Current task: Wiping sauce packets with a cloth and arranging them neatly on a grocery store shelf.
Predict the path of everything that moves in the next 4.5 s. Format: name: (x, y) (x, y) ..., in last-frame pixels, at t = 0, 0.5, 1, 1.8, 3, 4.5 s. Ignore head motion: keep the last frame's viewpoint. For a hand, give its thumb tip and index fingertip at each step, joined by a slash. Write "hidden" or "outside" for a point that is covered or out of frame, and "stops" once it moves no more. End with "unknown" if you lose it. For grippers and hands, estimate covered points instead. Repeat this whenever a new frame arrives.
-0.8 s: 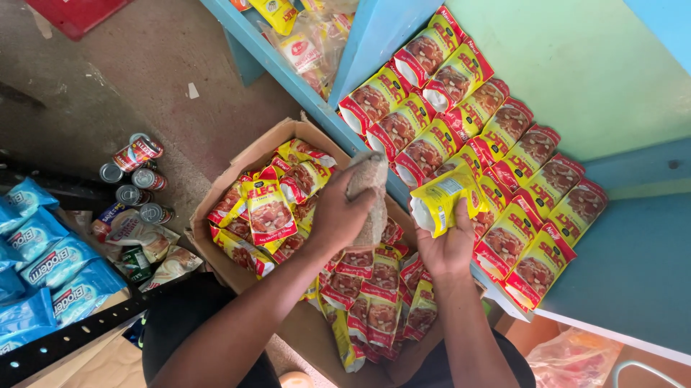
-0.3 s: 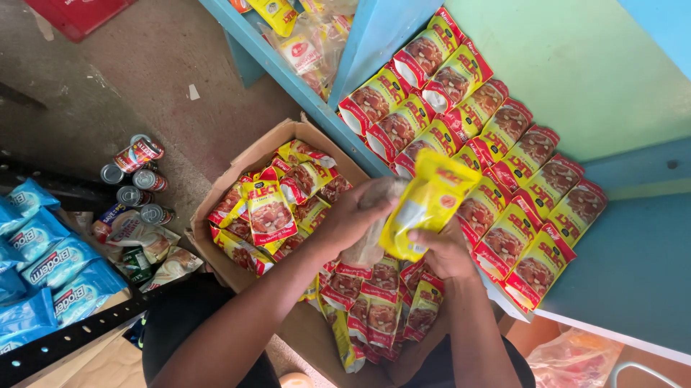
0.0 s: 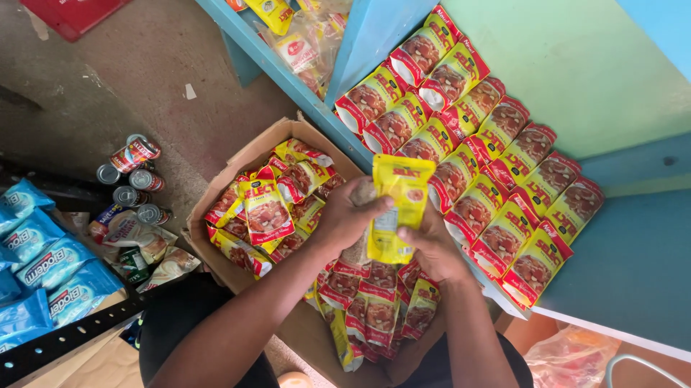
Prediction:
grey wiping cloth: (361, 210) (382, 218) (394, 212) (393, 219) (380, 195) (391, 221)
yellow and red sauce packet: (397, 208) (407, 223) (409, 226) (393, 240) (382, 244) (422, 216)
left hand: (392, 201)/(385, 184) (407, 221)/(407, 196) (392, 226)/(397, 200) (389, 226)/(398, 202) (378, 205)/(383, 182) (397, 232)/(396, 210)
right hand: (400, 230)/(399, 190) (430, 203)/(393, 196) (445, 210)/(397, 194) (420, 214)/(385, 210) (415, 218)/(376, 214) (452, 205)/(413, 180)

